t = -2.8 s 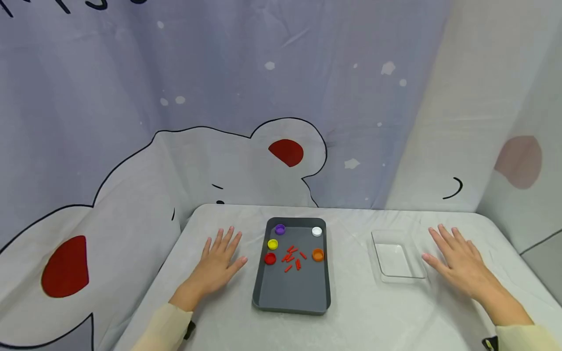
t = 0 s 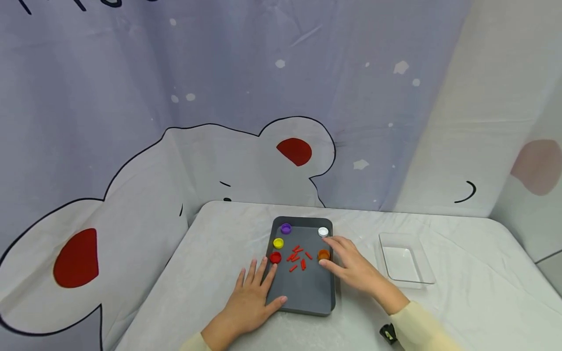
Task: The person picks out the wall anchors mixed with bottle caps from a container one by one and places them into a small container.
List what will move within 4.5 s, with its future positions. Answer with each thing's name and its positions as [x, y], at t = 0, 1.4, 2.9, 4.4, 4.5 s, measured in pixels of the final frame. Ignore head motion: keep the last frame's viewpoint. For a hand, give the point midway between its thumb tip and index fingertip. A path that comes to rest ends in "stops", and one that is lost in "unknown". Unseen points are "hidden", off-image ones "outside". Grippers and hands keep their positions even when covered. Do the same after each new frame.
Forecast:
red wall anchor: [305, 264] [305, 264] [307, 261] [362, 248] [367, 246]
right hand: [318, 248] [300, 262] [303, 259] [358, 248] [362, 247]

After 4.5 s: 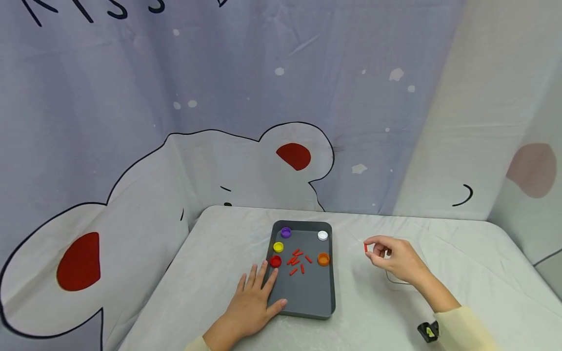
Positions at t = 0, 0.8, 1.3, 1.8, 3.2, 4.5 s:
red wall anchor: [366, 248] [396, 245] [397, 251] [390, 268] stops
right hand: [361, 249] [391, 247] [395, 244] [377, 241] [327, 245] [305, 253]

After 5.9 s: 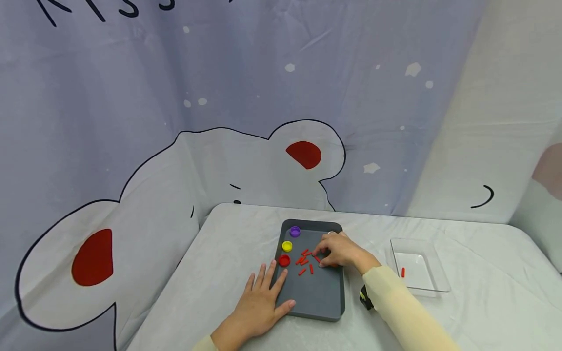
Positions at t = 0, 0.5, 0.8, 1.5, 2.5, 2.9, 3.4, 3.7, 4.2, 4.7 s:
red wall anchor: [317, 259] [318, 257] [317, 248] [330, 248] [369, 247] [385, 244] [403, 246] [411, 247] [418, 245] [406, 265]
right hand: [313, 259] [313, 256] [313, 249] [325, 249] [364, 248] [380, 246] [397, 246] [406, 248] [412, 244] [401, 244]

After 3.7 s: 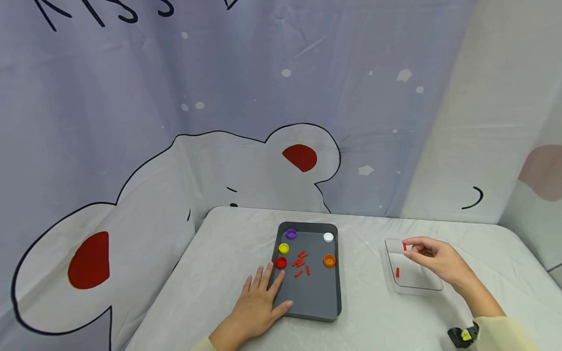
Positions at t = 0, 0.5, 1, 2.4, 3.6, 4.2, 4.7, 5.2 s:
red wall anchor: [405, 247] [411, 244] [401, 265] stops
right hand: [400, 247] [406, 244] [395, 244] [333, 253] [306, 263] [305, 269] stops

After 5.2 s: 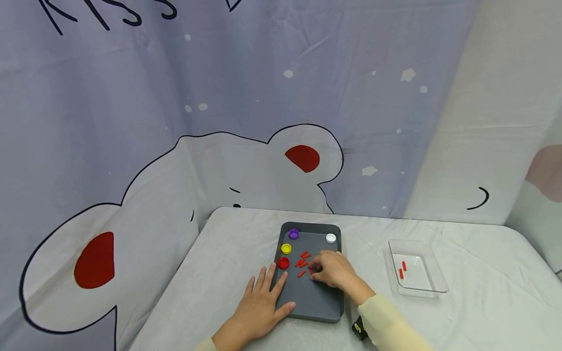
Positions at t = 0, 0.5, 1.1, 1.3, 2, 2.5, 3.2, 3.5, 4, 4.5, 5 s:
red wall anchor: [311, 271] [311, 268] [318, 260] [322, 260] [339, 256] [356, 252] [385, 252] [398, 253] [410, 255] [419, 254] [406, 280]
right hand: [307, 272] [308, 269] [313, 261] [317, 260] [334, 257] [351, 253] [380, 251] [391, 252] [404, 254] [412, 253] [403, 252]

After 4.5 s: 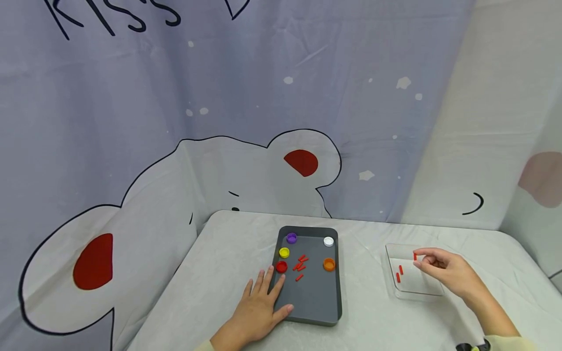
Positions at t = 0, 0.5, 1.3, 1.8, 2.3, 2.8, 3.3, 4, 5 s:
red wall anchor: [415, 256] [403, 282] stops
right hand: [409, 256] [400, 255] [366, 259] [348, 260] [332, 263] [314, 268] [303, 270] [297, 279] [293, 281]

